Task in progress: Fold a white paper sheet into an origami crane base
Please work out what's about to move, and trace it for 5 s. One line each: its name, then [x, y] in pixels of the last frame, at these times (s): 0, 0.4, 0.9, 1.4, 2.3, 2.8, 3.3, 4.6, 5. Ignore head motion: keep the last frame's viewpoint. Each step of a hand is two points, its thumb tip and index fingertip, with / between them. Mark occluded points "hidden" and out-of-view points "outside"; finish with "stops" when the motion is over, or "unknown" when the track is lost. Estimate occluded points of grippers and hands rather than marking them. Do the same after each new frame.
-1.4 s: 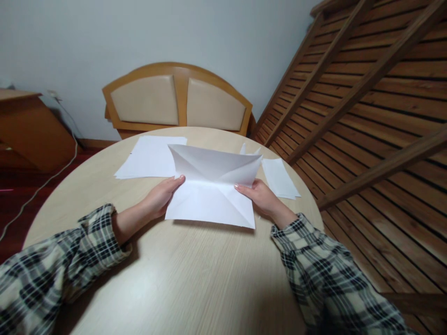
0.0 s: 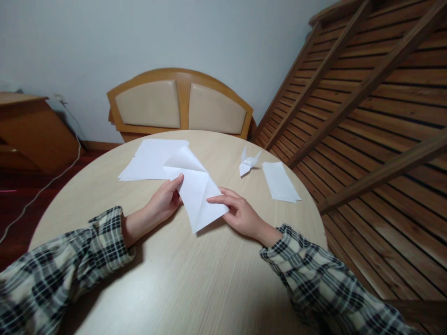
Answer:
creased white paper sheet: [198, 188] [198, 204] [213, 236] [212, 236] [212, 243] [210, 242] [211, 243] [211, 241] [207, 230]
left hand: [186, 177]/[187, 178] [194, 183]/[195, 186] [216, 208]/[213, 209] [214, 202]/[214, 203] [208, 192]/[206, 201] [207, 192]/[204, 202] [207, 192]/[204, 201] [205, 189]/[196, 202] [198, 185]/[195, 194]
right hand: [224, 211]/[206, 201] [231, 190]/[221, 179] [219, 194]/[217, 189] [220, 195]/[223, 188] [217, 199]/[218, 194] [217, 197]/[219, 194] [217, 197]/[219, 194] [227, 184]/[223, 197] [213, 206]/[209, 205]

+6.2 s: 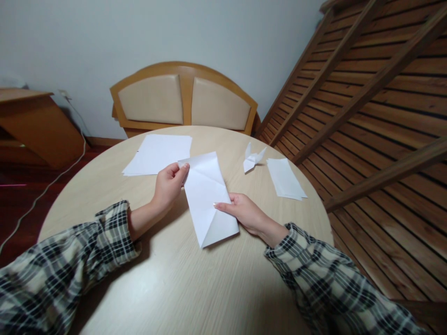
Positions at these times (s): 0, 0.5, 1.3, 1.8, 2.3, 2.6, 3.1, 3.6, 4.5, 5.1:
creased white paper sheet: [208, 198] [205, 193] [222, 170] [222, 170] [221, 169] [220, 170] [221, 170] [221, 168] [208, 164] [206, 161]
left hand: [189, 166]/[184, 179] [187, 164]/[183, 175] [216, 196]/[207, 205] [216, 197]/[207, 207] [216, 200]/[207, 207] [216, 199]/[207, 207] [216, 199]/[207, 207] [215, 198]/[207, 204] [215, 196]/[212, 204] [212, 193]/[207, 199]
right hand: [213, 205]/[213, 205] [211, 211]/[212, 206] [224, 191]/[226, 186] [224, 190]/[226, 187] [224, 190]/[226, 186] [224, 190]/[225, 186] [224, 191]/[226, 186] [223, 190]/[226, 187] [218, 194]/[221, 197] [240, 176]/[234, 186]

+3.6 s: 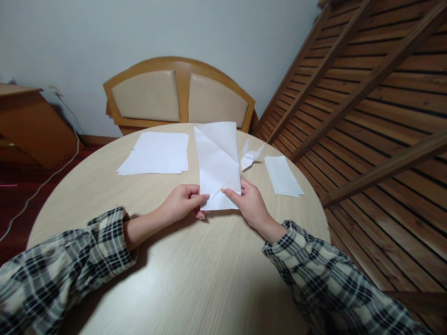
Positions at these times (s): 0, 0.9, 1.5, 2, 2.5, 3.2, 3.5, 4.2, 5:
creased white paper sheet: [219, 167] [206, 162] [203, 160] [207, 164] [221, 179] [220, 194] [220, 192] [220, 193] [213, 207]
left hand: [213, 197]/[206, 203] [214, 195]/[210, 203] [210, 192]/[205, 198] [212, 196]/[207, 204] [219, 210]/[213, 219] [211, 195]/[204, 204] [211, 195]/[205, 203] [209, 195]/[205, 205] [199, 179]/[193, 191]
right hand: [222, 189]/[224, 185] [216, 192]/[219, 196] [239, 175]/[233, 184] [223, 190]/[223, 197] [220, 193]/[219, 191] [222, 190]/[220, 188] [223, 189]/[220, 188] [223, 193]/[222, 190] [215, 204]/[213, 200]

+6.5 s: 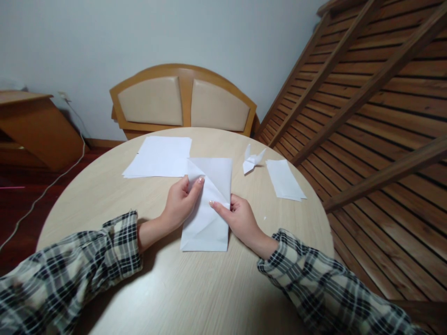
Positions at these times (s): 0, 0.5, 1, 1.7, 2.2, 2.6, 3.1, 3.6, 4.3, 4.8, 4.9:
creased white paper sheet: [208, 204] [209, 204] [210, 210] [213, 222] [210, 213] [210, 211] [207, 205] [210, 189] [213, 174] stops
left hand: [203, 180]/[202, 187] [205, 179]/[204, 186] [206, 183]/[206, 189] [216, 193]/[216, 199] [208, 187]/[208, 193] [206, 184]/[206, 188] [201, 179]/[201, 183] [200, 169]/[201, 174] [212, 182]/[213, 191] stops
right hand: [210, 203]/[211, 206] [212, 202]/[211, 201] [223, 190]/[226, 203] [232, 184]/[235, 193] [224, 190]/[225, 205] [225, 190]/[223, 208] [218, 198]/[221, 211] [220, 192]/[221, 202] [225, 179]/[228, 191] [224, 184]/[228, 197] [224, 184]/[230, 198]

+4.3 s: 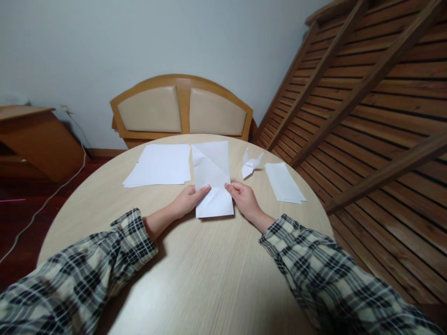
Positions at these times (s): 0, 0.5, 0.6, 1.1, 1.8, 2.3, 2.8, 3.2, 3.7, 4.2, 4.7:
creased white paper sheet: [212, 180] [211, 178] [212, 179] [210, 176] [207, 173] [207, 174] [202, 170] [202, 171] [209, 175] [219, 171] [221, 179]
left hand: [212, 188]/[213, 197] [211, 187]/[213, 196] [212, 187]/[214, 196] [213, 190]/[213, 192] [212, 187]/[211, 189] [212, 187]/[212, 190] [208, 183]/[209, 183] [208, 183]/[208, 181] [212, 187]/[213, 192] [218, 197]/[204, 210] [218, 201]/[213, 209]
right hand: [224, 185]/[228, 197] [223, 189]/[228, 202] [223, 189]/[230, 203] [231, 183]/[226, 198] [235, 181]/[228, 199] [224, 189]/[226, 200] [226, 189]/[228, 201] [236, 180]/[231, 197] [222, 191]/[226, 199] [229, 185]/[231, 196] [230, 185]/[237, 199]

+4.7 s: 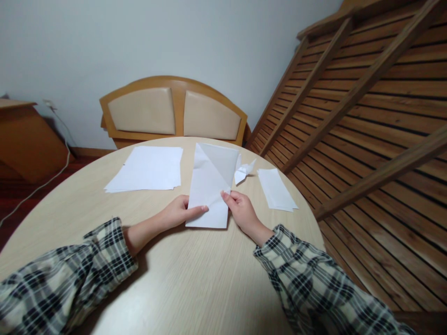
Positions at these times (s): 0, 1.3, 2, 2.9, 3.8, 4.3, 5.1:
creased white paper sheet: [212, 185] [213, 192] [210, 200] [208, 209] [208, 213] [208, 216] [208, 222]
right hand: [221, 192]/[228, 206] [228, 188]/[226, 201] [227, 188]/[227, 201] [225, 190]/[226, 204] [228, 188]/[226, 200] [228, 188]/[226, 202] [234, 185]/[231, 197]

